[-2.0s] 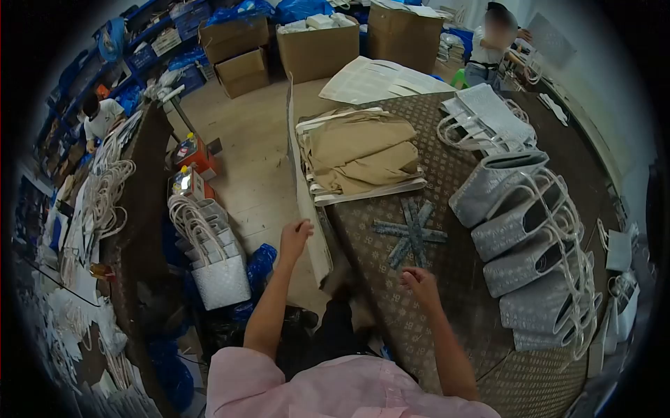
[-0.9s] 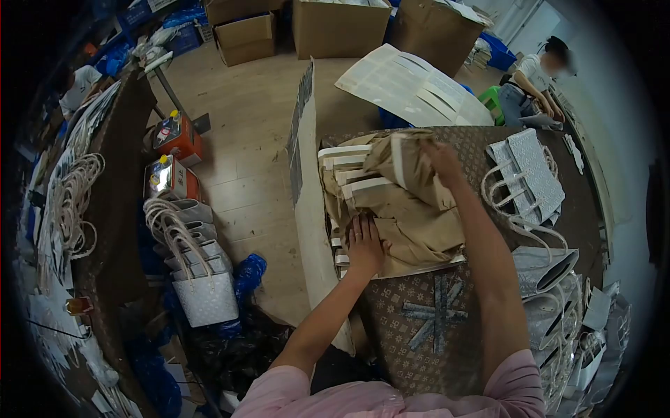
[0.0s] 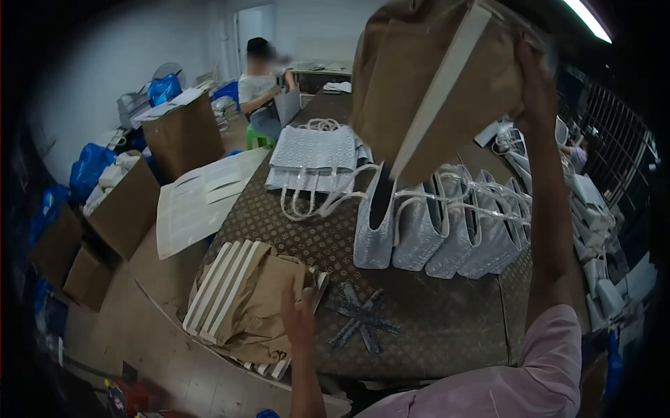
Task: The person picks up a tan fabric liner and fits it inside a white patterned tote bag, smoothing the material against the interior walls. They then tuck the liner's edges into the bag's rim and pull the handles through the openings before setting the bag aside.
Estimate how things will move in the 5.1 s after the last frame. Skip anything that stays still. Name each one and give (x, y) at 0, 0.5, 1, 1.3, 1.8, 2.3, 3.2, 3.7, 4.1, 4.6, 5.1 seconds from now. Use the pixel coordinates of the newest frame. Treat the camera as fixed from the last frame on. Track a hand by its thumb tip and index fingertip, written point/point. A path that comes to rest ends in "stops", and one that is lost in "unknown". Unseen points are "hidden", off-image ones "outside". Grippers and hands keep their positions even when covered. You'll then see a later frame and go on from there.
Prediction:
tan fabric liner with white trim: (440, 89) (504, 288) (553, 314) (553, 310) (550, 293) (528, 312) (527, 313) (529, 313) (546, 305) (548, 323) (567, 319)
white patterned tote bag: (513, 232) (513, 232) (513, 232) (513, 232) (513, 232) (513, 232) (513, 232) (513, 232) (523, 233) (527, 251) (545, 269)
left hand: (306, 293)/(291, 280) (497, 305)/(493, 307) (549, 308)/(544, 315) (546, 302)/(540, 308) (535, 299)/(529, 299) (523, 320)/(525, 304) (522, 322)/(518, 300) (518, 320)/(515, 303) (539, 245)/(537, 233) (545, 263)/(544, 252) (550, 285)/(560, 270)
right hand: (515, 45)/(497, 44) (543, 253)/(529, 249) (538, 326)/(525, 329) (545, 323)/(539, 318) (553, 313)/(548, 309) (531, 309)/(530, 310) (536, 292)/(532, 296) (534, 321)/(534, 317) (546, 325)/(549, 319) (550, 341)/(550, 336) (554, 343)/(560, 336)

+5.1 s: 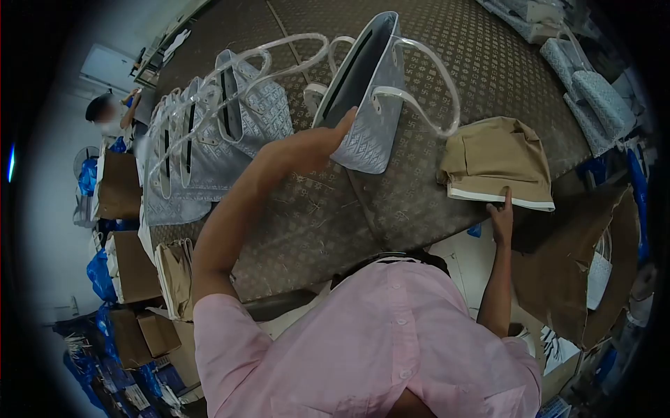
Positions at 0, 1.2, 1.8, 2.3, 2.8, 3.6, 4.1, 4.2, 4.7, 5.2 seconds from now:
tan fabric liner with white trim: (496, 163) (560, 156) (489, 171) (544, 173) outside (389, 80) (371, 108) (366, 113) (388, 141) (387, 151)
white patterned tote bag: (363, 104) (386, 142) (400, 146) (404, 139) (412, 133) (421, 180) (427, 193) (424, 201) (438, 192) (429, 193)
left hand: (322, 156)/(354, 108) (299, 204)/(326, 185) (295, 196)/(315, 170) (333, 184)/(341, 145) (361, 153)/(373, 144) (359, 155)/(370, 132) (360, 197)/(360, 157) (355, 206)/(348, 161) (352, 186)/(367, 167) (312, 183)/(302, 150)
right hand: (491, 203)/(506, 187) (598, 186)/(593, 182) (519, 196)/(510, 192) (558, 170)/(555, 167) (481, 27)/(471, 5) (457, 117)/(454, 102) (419, 107)/(428, 104) (418, 104)/(427, 99) (426, 163)/(425, 151) (426, 194)/(419, 181)

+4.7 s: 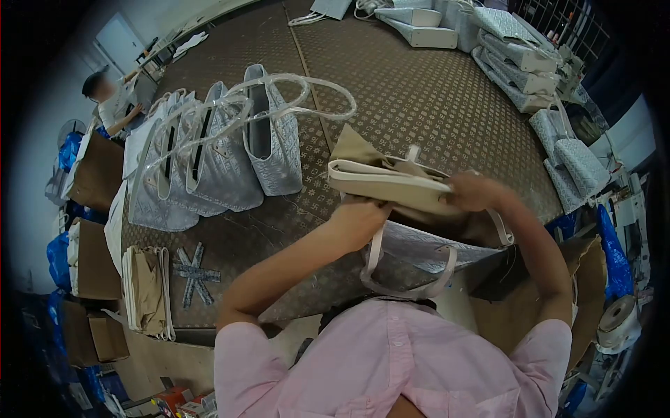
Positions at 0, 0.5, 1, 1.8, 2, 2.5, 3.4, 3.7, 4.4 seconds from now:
tan fabric liner with white trim: (410, 190) (411, 198) (415, 216) (427, 209) (425, 223) (411, 223) (406, 213) (404, 215) (410, 221)
white patterned tote bag: (429, 240) (421, 236) (427, 242) (437, 230) (432, 228) (413, 218) (398, 205) (390, 203) (407, 216)
left hand: (375, 224)/(390, 210) (352, 216)/(352, 184) (365, 217)/(383, 202) (391, 223)/(387, 196) (385, 226)/(371, 192) (377, 225)/(358, 197) (378, 228)/(362, 195) (376, 227)/(359, 192) (367, 230)/(357, 212)
right hand: (442, 213)/(439, 203) (443, 238)/(435, 227) (447, 244)/(443, 234) (396, 220)/(397, 211) (404, 230)/(411, 226) (399, 228)/(395, 217) (400, 223)/(393, 213) (398, 228)/(392, 218) (385, 236)/(389, 233)

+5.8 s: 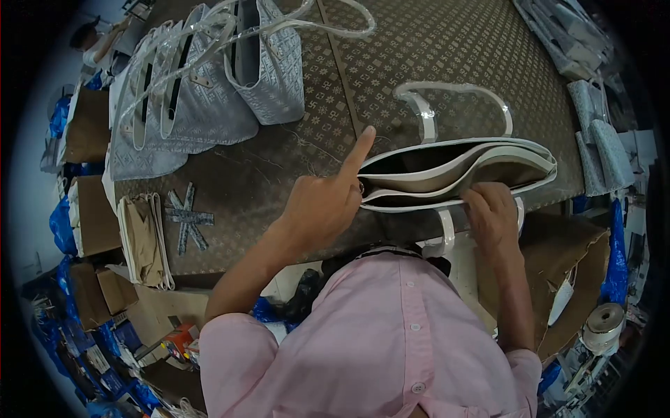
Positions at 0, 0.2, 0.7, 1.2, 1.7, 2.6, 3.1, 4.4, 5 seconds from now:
tan fabric liner with white trim: (456, 176) (460, 163) (485, 160) (488, 169) (472, 157) (455, 152) (453, 149) (524, 181) (464, 231)
white patterned tote bag: (456, 183) (454, 172) (478, 171) (482, 174) (469, 164) (451, 154) (450, 151) (508, 192) (474, 236)
left hand: (349, 186)/(358, 133) (357, 202)/(380, 176) (394, 224)/(409, 210) (408, 234)/(409, 217) (418, 252)/(414, 242) (391, 239)/(396, 224) (388, 240)/(397, 230) (527, 73)/(502, 64) (397, 153)/(415, 132)
right hand: (466, 212)/(465, 193) (483, 189)/(482, 180) (498, 187)/(497, 169) (473, 202)/(479, 191) (470, 186)/(475, 173) (400, 250)/(414, 241) (402, 259)/(413, 250) (479, 290)/(492, 285) (504, 258)/(512, 246)

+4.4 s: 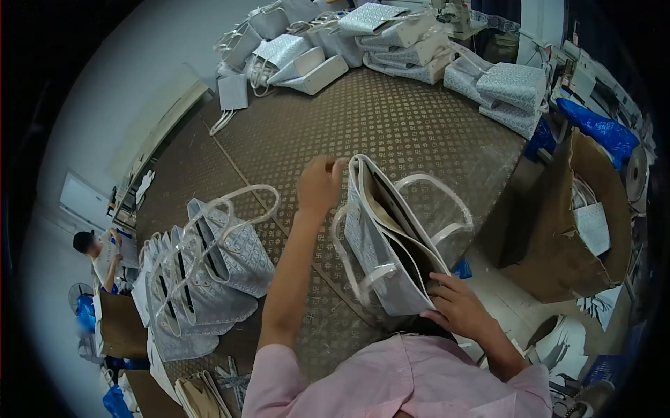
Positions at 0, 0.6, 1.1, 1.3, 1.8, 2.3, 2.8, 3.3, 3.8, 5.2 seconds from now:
tan fabric liner with white trim: (396, 228) (365, 295) (380, 296) (387, 300) (379, 302) (374, 298) (373, 299) (372, 302) (372, 303) (374, 294)
white patterned tote bag: (389, 246) (375, 292) (379, 301) (388, 305) (381, 305) (378, 300) (377, 301) (376, 303) (373, 302) (374, 296)
left hand: (344, 163)/(335, 171) (305, 278)/(314, 259) (323, 286)/(325, 275) (327, 288)/(333, 279) (335, 305)/(316, 284) (331, 307)/(319, 289) (336, 306)/(325, 285) (337, 306)/(326, 286) (328, 308)/(323, 295) (317, 290)/(322, 283)
right hand: (424, 319)/(435, 308) (397, 291)/(401, 279) (352, 309)/(347, 292) (365, 315)/(371, 299) (344, 307)/(344, 297) (353, 301)/(338, 288) (353, 305)/(342, 293) (355, 306)/(339, 296) (357, 310)/(340, 301) (341, 295)/(346, 290)

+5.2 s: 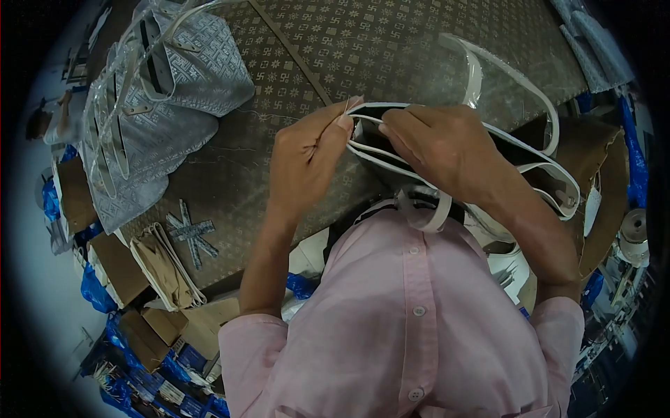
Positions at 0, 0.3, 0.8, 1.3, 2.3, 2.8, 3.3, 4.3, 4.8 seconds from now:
tan fabric liner with white trim: (459, 163) (462, 160) (468, 99) (420, 37) (421, 35) (428, 21) (421, 32) (461, 64) (424, 89)
white patterned tote bag: (459, 167) (462, 166) (460, 109) (417, 44) (420, 49) (426, 28) (421, 42) (443, 95) (416, 113)
left hand: (346, 119)/(353, 106) (353, 122)/(361, 104) (307, 85)/(315, 76) (343, 131)/(345, 122) (375, 164)/(385, 139) (390, 161)/(391, 141) (405, 185)/(400, 155) (424, 79)/(376, 107) (396, 111)/(380, 102)
right hand: (394, 142)/(404, 134) (397, 136)/(404, 131) (337, 92)/(350, 85) (434, 67)/(434, 52) (442, 44)/(444, 26) (444, 42)/(444, 28) outside (510, 85)/(513, 65) (437, 137)/(441, 118)

